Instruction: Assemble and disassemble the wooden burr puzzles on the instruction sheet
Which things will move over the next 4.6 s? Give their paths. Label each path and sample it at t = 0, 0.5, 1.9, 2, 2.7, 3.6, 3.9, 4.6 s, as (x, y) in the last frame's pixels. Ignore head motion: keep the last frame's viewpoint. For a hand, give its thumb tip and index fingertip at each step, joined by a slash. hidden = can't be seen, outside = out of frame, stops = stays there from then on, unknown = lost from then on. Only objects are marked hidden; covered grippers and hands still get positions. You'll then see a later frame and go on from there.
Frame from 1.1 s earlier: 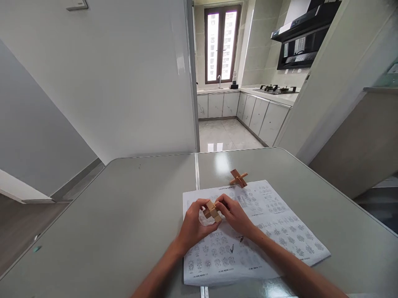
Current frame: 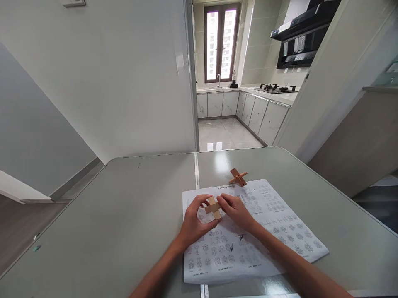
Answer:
light wooden burr puzzle: (213, 208) (213, 209) (218, 196) (218, 195) (212, 202) (209, 198) (212, 197) (210, 202)
left hand: (219, 220)/(213, 198) (220, 222)/(213, 199) (202, 199)/(190, 190) (202, 201)/(191, 192) (202, 202)/(202, 191) (183, 188)/(183, 189) (186, 191)/(186, 194) (196, 197)/(192, 191)
right hand: (218, 197)/(227, 208) (216, 199)/(218, 213) (222, 191)/(228, 204) (222, 191)/(228, 204) (219, 193)/(222, 207) (217, 197)/(216, 198) (216, 197)/(220, 197) (212, 207)/(212, 203)

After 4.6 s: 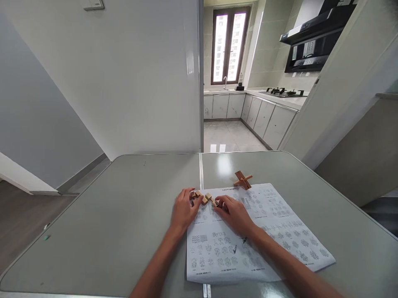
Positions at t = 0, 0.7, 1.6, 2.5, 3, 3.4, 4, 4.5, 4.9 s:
light wooden burr puzzle: (215, 202) (204, 203) (197, 198) (194, 198) (191, 196) stops
brown wooden cross puzzle: (243, 180) (243, 180) (243, 180) (237, 179) (220, 207) (217, 209) (214, 208) stops
left hand: (201, 196)/(197, 190) (211, 214)/(207, 193) (205, 203)/(197, 192) (200, 197)/(196, 192) (222, 223)/(214, 193) (227, 234)/(217, 197) (226, 223)/(213, 199) stops
right hand: (216, 207)/(216, 203) (218, 211)/(208, 206) (217, 211)/(210, 208) (236, 185)/(238, 188) (230, 211)/(236, 216) (224, 206)/(232, 213) (221, 206)/(218, 206) (221, 209)/(215, 203) (221, 210)/(215, 206)

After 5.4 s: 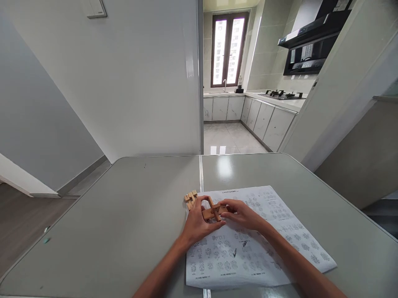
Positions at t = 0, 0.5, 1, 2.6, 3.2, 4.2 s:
right hand: (221, 214)/(217, 209) (222, 214)/(216, 209) (222, 213)/(215, 208) (225, 201)/(219, 201) (221, 210)/(220, 212) (225, 203)/(221, 206)

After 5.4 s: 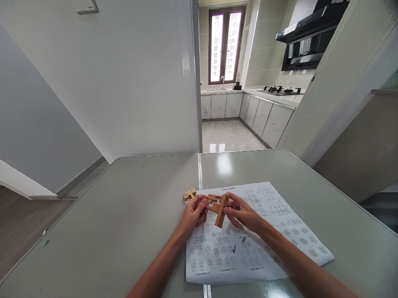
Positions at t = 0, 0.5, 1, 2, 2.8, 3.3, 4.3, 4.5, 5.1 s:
brown wooden cross puzzle: (212, 207) (215, 209) (217, 213) (214, 204) (211, 204) (206, 203) (204, 199) stops
brown slotted wooden piece: (221, 212) (228, 194) (232, 187) (221, 195) (217, 199) (213, 199) (212, 196) stops
left hand: (207, 199)/(209, 201) (208, 200)/(208, 203) (217, 213)/(212, 206) (207, 204)/(195, 190) (201, 204)/(197, 190) (198, 200)/(196, 190) (208, 207)/(196, 189) (206, 205)/(196, 189) (205, 204)/(197, 189)
right hand: (223, 210)/(222, 206) (232, 188)/(227, 187) (231, 187)/(228, 187) (223, 196)/(218, 190) (219, 215)/(212, 201) (217, 218)/(208, 201) (217, 206)/(210, 199) (217, 205)/(211, 198) (219, 202)/(213, 195)

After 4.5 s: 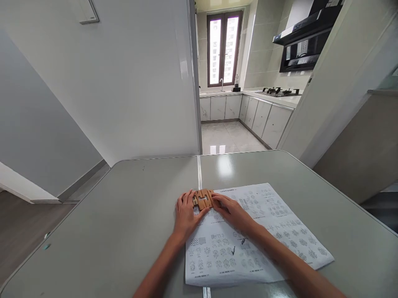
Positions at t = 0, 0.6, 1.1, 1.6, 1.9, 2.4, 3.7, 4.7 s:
light wooden burr puzzle: (195, 199) (195, 199) (189, 201) (189, 201) (189, 201) (189, 201) (189, 200) (211, 199)
left hand: (206, 208)/(196, 192) (206, 206)/(197, 191) (207, 223)/(212, 231) (206, 222)/(212, 230) (206, 222)/(212, 230) (206, 220)/(211, 228) (199, 205)/(190, 192) (219, 216)/(212, 190)
right hand: (217, 207)/(211, 200) (219, 204)/(213, 198) (225, 212)/(220, 219) (224, 212)/(220, 219) (224, 211)/(220, 219) (224, 212)/(220, 219) (223, 211)/(219, 219) (226, 203)/(222, 204)

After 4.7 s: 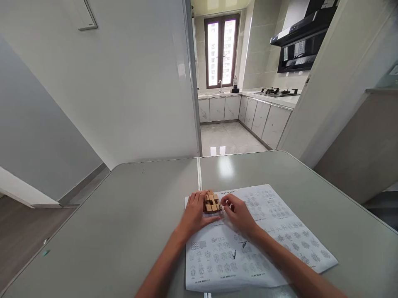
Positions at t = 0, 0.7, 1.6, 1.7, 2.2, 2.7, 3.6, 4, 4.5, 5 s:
light wooden burr puzzle: (211, 202) (211, 203) (221, 194) (222, 193) (223, 192) (220, 196) (216, 202) stops
light notched wooden piece: hidden hidden (188, 199) (192, 195) (200, 196) (203, 196) (211, 201) (209, 203) (209, 201) hidden
left hand: (220, 219)/(212, 193) (213, 216)/(210, 195) (183, 187)/(195, 194) (186, 189)/(198, 191) (199, 195)/(203, 194) (204, 198)/(208, 193) (218, 209)/(219, 199) (213, 205)/(214, 200) (214, 204)/(212, 207) (218, 209)/(216, 202)
right hand: (226, 206)/(223, 207) (221, 213)/(219, 209) (223, 200)/(222, 196) (223, 199)/(223, 195) (225, 197)/(223, 194) (223, 200)/(221, 198) (222, 205)/(221, 205) (221, 206)/(221, 206) (219, 209)/(219, 208) (223, 202)/(222, 207)

